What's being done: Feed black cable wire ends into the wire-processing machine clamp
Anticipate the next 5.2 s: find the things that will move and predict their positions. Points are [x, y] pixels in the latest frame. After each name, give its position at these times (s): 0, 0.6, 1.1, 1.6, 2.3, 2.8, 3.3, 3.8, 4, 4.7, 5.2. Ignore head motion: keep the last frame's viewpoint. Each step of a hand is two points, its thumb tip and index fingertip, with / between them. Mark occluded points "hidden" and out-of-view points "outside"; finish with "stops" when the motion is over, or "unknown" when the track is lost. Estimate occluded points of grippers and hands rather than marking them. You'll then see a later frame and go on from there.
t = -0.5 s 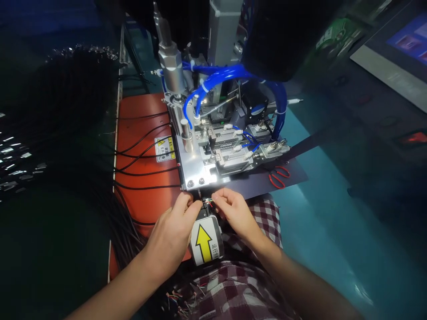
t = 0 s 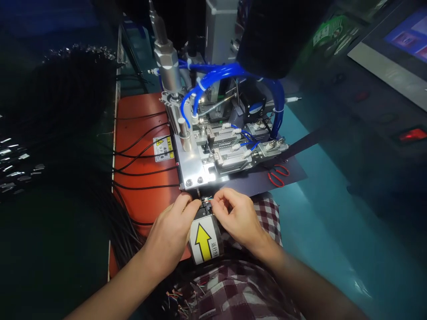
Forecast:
black cable with stripped wire ends: [199, 204] [199, 205] [200, 204] [199, 204] [147, 200] stops
black cable with stripped wire ends: hidden hidden hidden hidden hidden hidden [149, 273] [163, 245] [174, 238] [207, 255] [192, 221]
left hand: [191, 212]/[202, 206] [188, 219]/[200, 205] [193, 218]/[202, 204] [186, 220]/[197, 206] [177, 240]/[174, 211] [174, 223]/[170, 197] [144, 266]/[147, 284] [156, 246]/[159, 257] [162, 244]/[162, 254] [202, 266]/[212, 271] [203, 220]/[203, 224]
right hand: [214, 201]/[216, 208] [212, 194]/[214, 204] [208, 193]/[213, 203] [210, 193]/[213, 203] [225, 190]/[219, 199] [238, 196]/[234, 204] [246, 199]/[242, 207] [243, 208]/[236, 221] [232, 220]/[221, 229] [229, 213]/[232, 225] [221, 211]/[217, 219]

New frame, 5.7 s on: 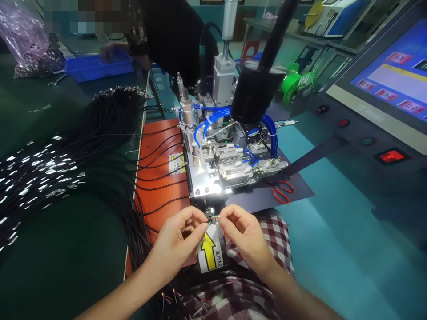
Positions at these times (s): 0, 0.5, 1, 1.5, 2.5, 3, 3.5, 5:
left hand: [209, 224]/[207, 226] [209, 223]/[206, 227] [216, 215]/[211, 225] [215, 220]/[211, 224] [214, 223]/[209, 228] [216, 227]/[210, 233] [214, 227]/[207, 232] [212, 224]/[206, 231]
right hand: [218, 219]/[222, 225] [217, 219]/[218, 224] [216, 226]/[217, 234] [215, 223]/[216, 231] [215, 224]/[217, 228] [214, 227]/[216, 231] stops

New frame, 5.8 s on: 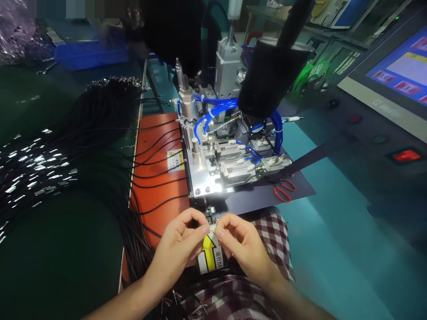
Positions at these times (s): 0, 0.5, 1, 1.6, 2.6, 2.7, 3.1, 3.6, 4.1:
black cable with stripped wire ends: [206, 227] [203, 215] [205, 211] stops
left hand: [212, 224]/[207, 230] [201, 218]/[209, 217] [197, 219]/[211, 211] stops
right hand: [214, 229]/[220, 238] [217, 208]/[222, 216] [218, 206]/[221, 213] [218, 206]/[221, 213] [225, 204]/[226, 210] [223, 205]/[224, 211] [219, 207]/[220, 213] stops

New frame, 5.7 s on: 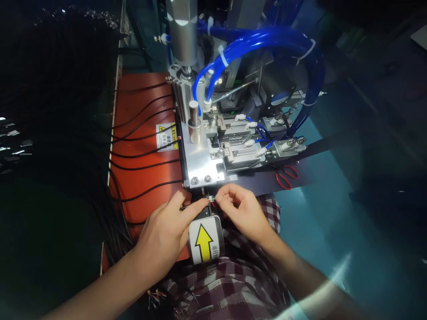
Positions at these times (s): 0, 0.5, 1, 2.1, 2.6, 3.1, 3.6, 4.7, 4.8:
left hand: [189, 214]/[207, 201] [188, 214]/[207, 201] [189, 213]/[207, 200] [191, 209]/[196, 206] [191, 210]/[198, 207] [190, 209]/[198, 206] [186, 212]/[198, 206] [187, 216]/[202, 203] [189, 216]/[204, 203]
right hand: [218, 198]/[219, 204] [216, 197]/[216, 202] [217, 200]/[217, 204] [209, 197]/[208, 200] [211, 195]/[213, 200] [209, 198]/[209, 201] [213, 194]/[216, 202] [216, 196]/[218, 205] [217, 195]/[218, 203]

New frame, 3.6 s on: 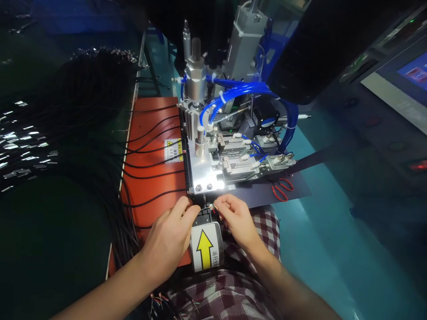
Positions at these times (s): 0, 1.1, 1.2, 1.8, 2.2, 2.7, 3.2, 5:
black cable with stripped wire ends: [200, 209] [203, 208] [204, 207] [206, 207] [206, 207] [207, 208] [193, 210] [158, 201]
left hand: [191, 217]/[201, 212] [191, 220]/[204, 209] [193, 221]/[206, 209] [197, 219]/[209, 208] [196, 219]/[210, 208] [196, 220]/[211, 208] [182, 230]/[195, 212] [149, 248]/[150, 258]
right hand: [215, 201]/[217, 209] [218, 203]/[219, 211] [218, 202]/[219, 210] [215, 201]/[217, 209] [216, 199]/[218, 209] [217, 198]/[219, 211] [216, 200]/[219, 211] [246, 221]/[239, 236]

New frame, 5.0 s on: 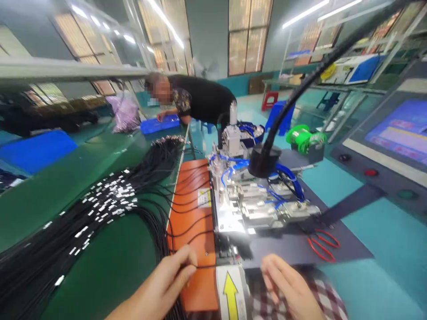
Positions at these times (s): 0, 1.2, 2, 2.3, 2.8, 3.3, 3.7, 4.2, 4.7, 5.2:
black cable with stripped wire ends: [202, 267] [234, 261] [237, 268] [234, 263] [236, 262] [233, 262] [230, 259] stops
left hand: [193, 267]/[192, 279] [238, 261]/[241, 274] [240, 267]/[242, 284] [238, 263]/[241, 276] [240, 262]/[240, 264] [239, 259]/[236, 267] [236, 257]/[234, 266] stops
right hand: [266, 262]/[265, 283] [246, 257]/[246, 266] [242, 257]/[243, 268] [248, 255]/[248, 266] [238, 271]/[243, 280] [242, 266]/[245, 277] [242, 254]/[242, 258] [240, 258]/[242, 267] [241, 257]/[243, 264] [242, 261]/[242, 269]

